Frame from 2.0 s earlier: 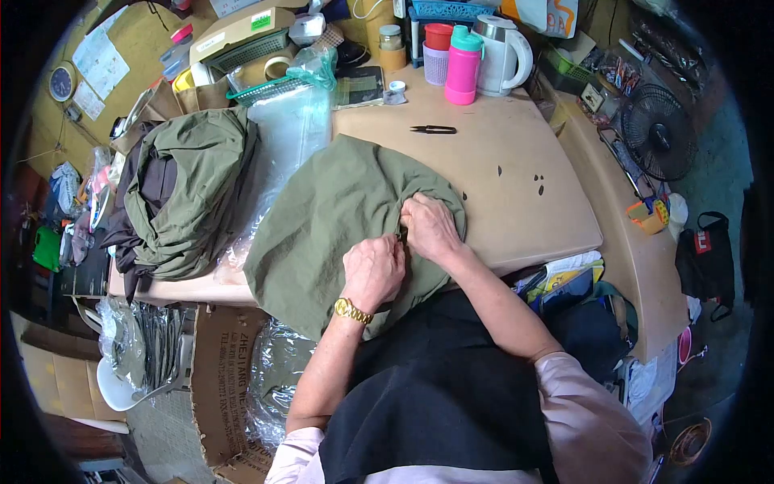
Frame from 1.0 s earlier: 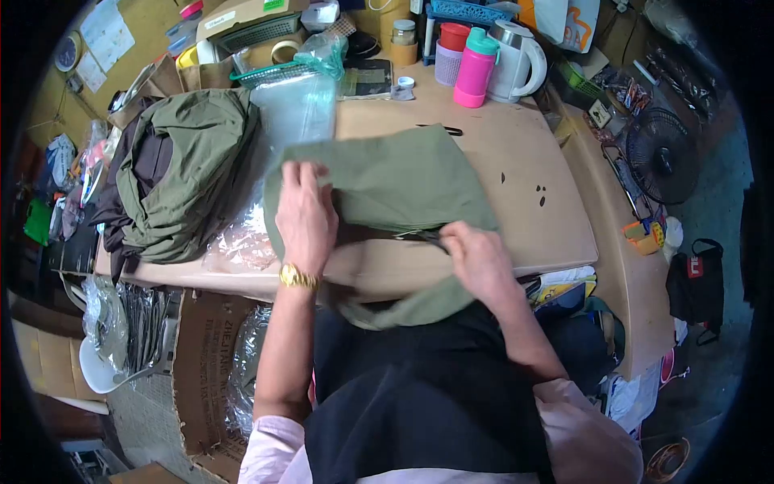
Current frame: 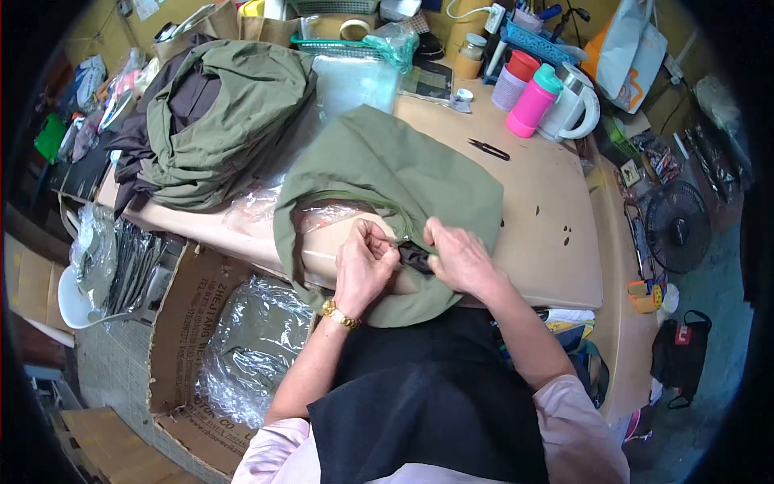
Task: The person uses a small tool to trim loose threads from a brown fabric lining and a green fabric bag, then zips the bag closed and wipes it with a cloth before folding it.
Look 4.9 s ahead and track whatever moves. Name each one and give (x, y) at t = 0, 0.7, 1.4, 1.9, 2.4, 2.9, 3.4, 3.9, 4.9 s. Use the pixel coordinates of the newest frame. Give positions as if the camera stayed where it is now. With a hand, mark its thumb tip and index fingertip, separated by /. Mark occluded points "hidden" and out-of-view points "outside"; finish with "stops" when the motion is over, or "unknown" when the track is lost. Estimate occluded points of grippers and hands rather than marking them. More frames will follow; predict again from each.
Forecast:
olive green fabric shoulder bag: (393, 194) (387, 184) (385, 165) (403, 176) (397, 175) (403, 183) (404, 188) (410, 194) (403, 188)
left hand: (395, 246)/(386, 240) (412, 279)/(414, 265) (393, 241)/(395, 223) (413, 211)/(420, 205) (424, 276)/(419, 245) (442, 293)/(417, 247) (405, 233)/(397, 219) (401, 231)/(398, 230) (387, 231)/(384, 231)
right hand: (435, 246)/(436, 230) (388, 232)/(384, 222) (390, 221)/(397, 199) (399, 290)/(408, 283) (397, 232)/(386, 211) (403, 179)/(399, 173) (396, 186)/(393, 179) (405, 241)/(421, 223) (405, 230)/(408, 229)

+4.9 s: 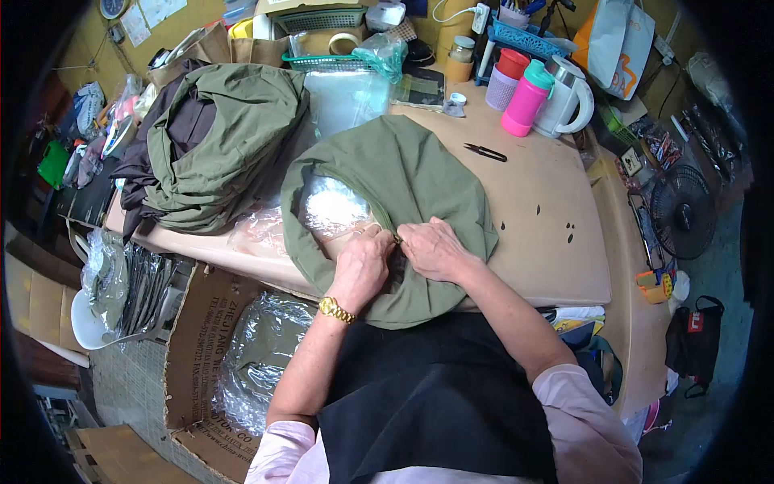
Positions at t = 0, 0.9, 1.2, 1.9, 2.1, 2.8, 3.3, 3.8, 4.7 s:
olive green fabric shoulder bag: (399, 200) (404, 198) (405, 195) (419, 209) (426, 210) (412, 217) (404, 219) (402, 226) (400, 216)
left hand: (386, 243)/(383, 243) (398, 244)/(393, 244) (407, 245)/(392, 229) (444, 258)/(441, 235) (442, 252)/(438, 246) (449, 253)/(449, 225) (440, 262)/(440, 232) (447, 209)/(442, 197) (458, 248)/(438, 239)
right hand: (404, 241)/(407, 240) (411, 237)/(421, 236) (421, 232)/(419, 222) (462, 264)/(459, 256) (481, 251)/(479, 243) (452, 244)/(464, 219) (454, 221)/(452, 221) (455, 240)/(461, 230) (451, 230)/(455, 229)

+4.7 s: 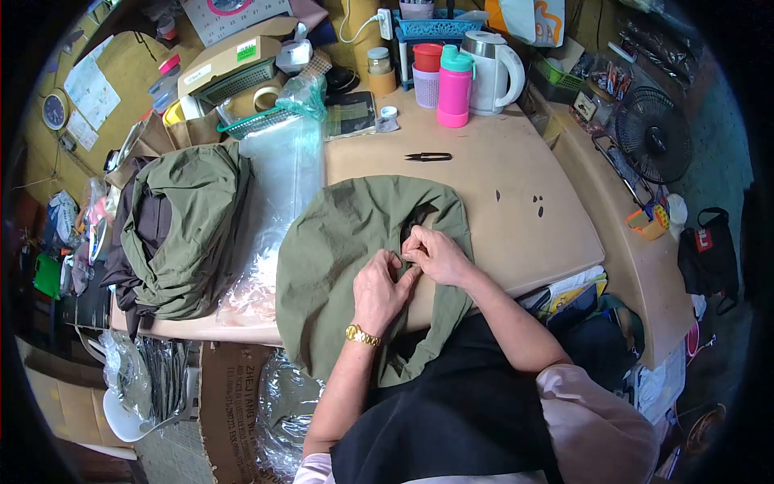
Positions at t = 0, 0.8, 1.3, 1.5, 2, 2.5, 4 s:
olive green fabric shoulder bag: (353, 254) (368, 252) (398, 269) (391, 265) (388, 198) (401, 242) (375, 221)
black thread snips: (429, 156) (429, 156) (417, 154) (374, 150) stops
left hand: (417, 267)/(395, 264) (412, 268)/(402, 270) (309, 341)/(275, 326) (318, 329)/(282, 310) (222, 200)/(222, 202) (348, 322)/(340, 310) (453, 232)/(441, 236)
right hand: (407, 250)/(412, 248) (458, 206)/(466, 206) (442, 172)/(444, 159) (410, 158)/(411, 145) (482, 72)/(480, 65) (493, 276)/(495, 269) (469, 245)/(461, 242)

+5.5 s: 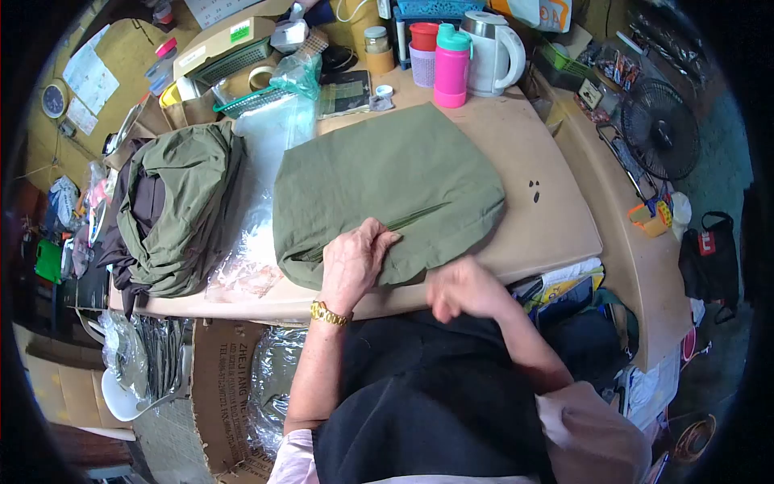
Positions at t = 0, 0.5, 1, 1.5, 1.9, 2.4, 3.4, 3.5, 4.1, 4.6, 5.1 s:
olive green fabric shoulder bag: (385, 196) (369, 196) (366, 202) (371, 207) (370, 205) (380, 244) (342, 67) (373, 128) (389, 213) (394, 230) (389, 234)
left hand: (397, 233)/(384, 234) (413, 296)/(408, 289) (358, 257)/(371, 258) (310, 265)/(331, 248) (323, 272)/(348, 264) (256, 275)/(239, 261) (191, 199)/(184, 179) (264, 248)/(264, 237) (298, 240)/(302, 237) (316, 255)/(310, 248) (313, 276)/(304, 256)
right hand: (437, 266)/(435, 248) (400, 230)/(412, 223) (407, 237)/(417, 239) (425, 250)/(428, 242) (349, 268)/(351, 258) (463, 189)/(468, 163) (562, 72)/(556, 73) (525, 167)/(525, 164) (497, 187)/(491, 186) (474, 211)/(471, 183) (496, 225)/(495, 188)

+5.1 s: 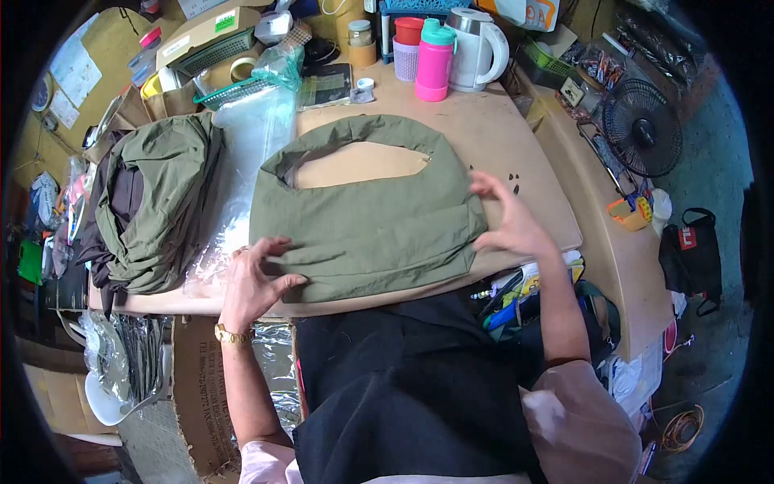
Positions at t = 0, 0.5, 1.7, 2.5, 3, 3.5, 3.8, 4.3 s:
olive green fabric shoulder bag: (369, 224) (371, 224) (378, 201) (377, 234) (379, 234) (377, 232) (374, 221) (370, 223)
left hand: (293, 267)/(283, 247) (326, 273)/(329, 241) (311, 264)/(311, 255) (349, 270)/(316, 233) (273, 208)/(270, 207) (275, 205)/(266, 196) (400, 239)/(379, 197) (402, 245)/(382, 206)
right hand: (477, 216)/(476, 179) (459, 240)/(453, 213) (464, 232)/(466, 229) (414, 254)/(419, 211) (465, 171)/(464, 160) (468, 175)/(469, 165) (397, 109)/(394, 103) (367, 86)/(369, 88)

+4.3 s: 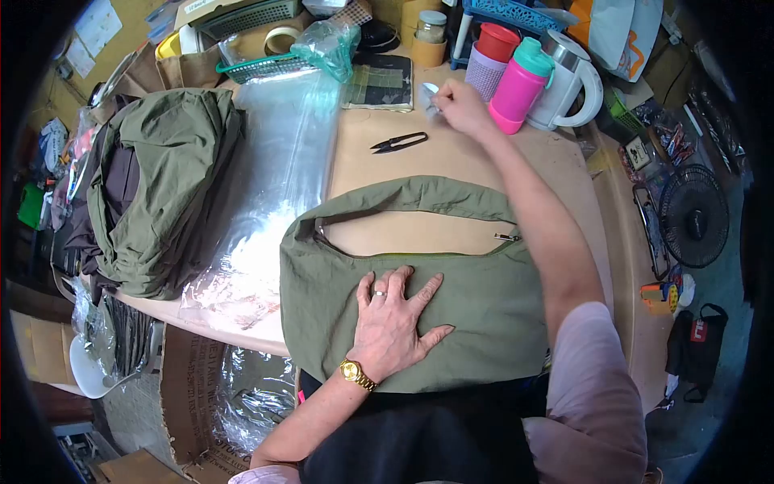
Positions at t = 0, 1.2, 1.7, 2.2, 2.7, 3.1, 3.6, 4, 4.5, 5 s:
olive green fabric shoulder bag: (417, 293) (402, 295) (404, 294) (406, 294) (406, 291) (413, 295) (418, 299) (415, 301) (422, 309) (398, 278)
small grey wiping cloth: (432, 104) (408, 260) (419, 248) (429, 255) (400, 259) (450, 232) (422, 250) (401, 274) (458, 119) (458, 119)
right hand: (439, 100)/(440, 103) (421, 261)/(413, 256) (430, 264)/(427, 262) (427, 259)/(424, 254) (414, 260)/(409, 254) (454, 230)/(455, 218) (435, 248)/(431, 245) (408, 271)/(405, 272) (490, 141)/(495, 120) (514, 315)/(514, 287)

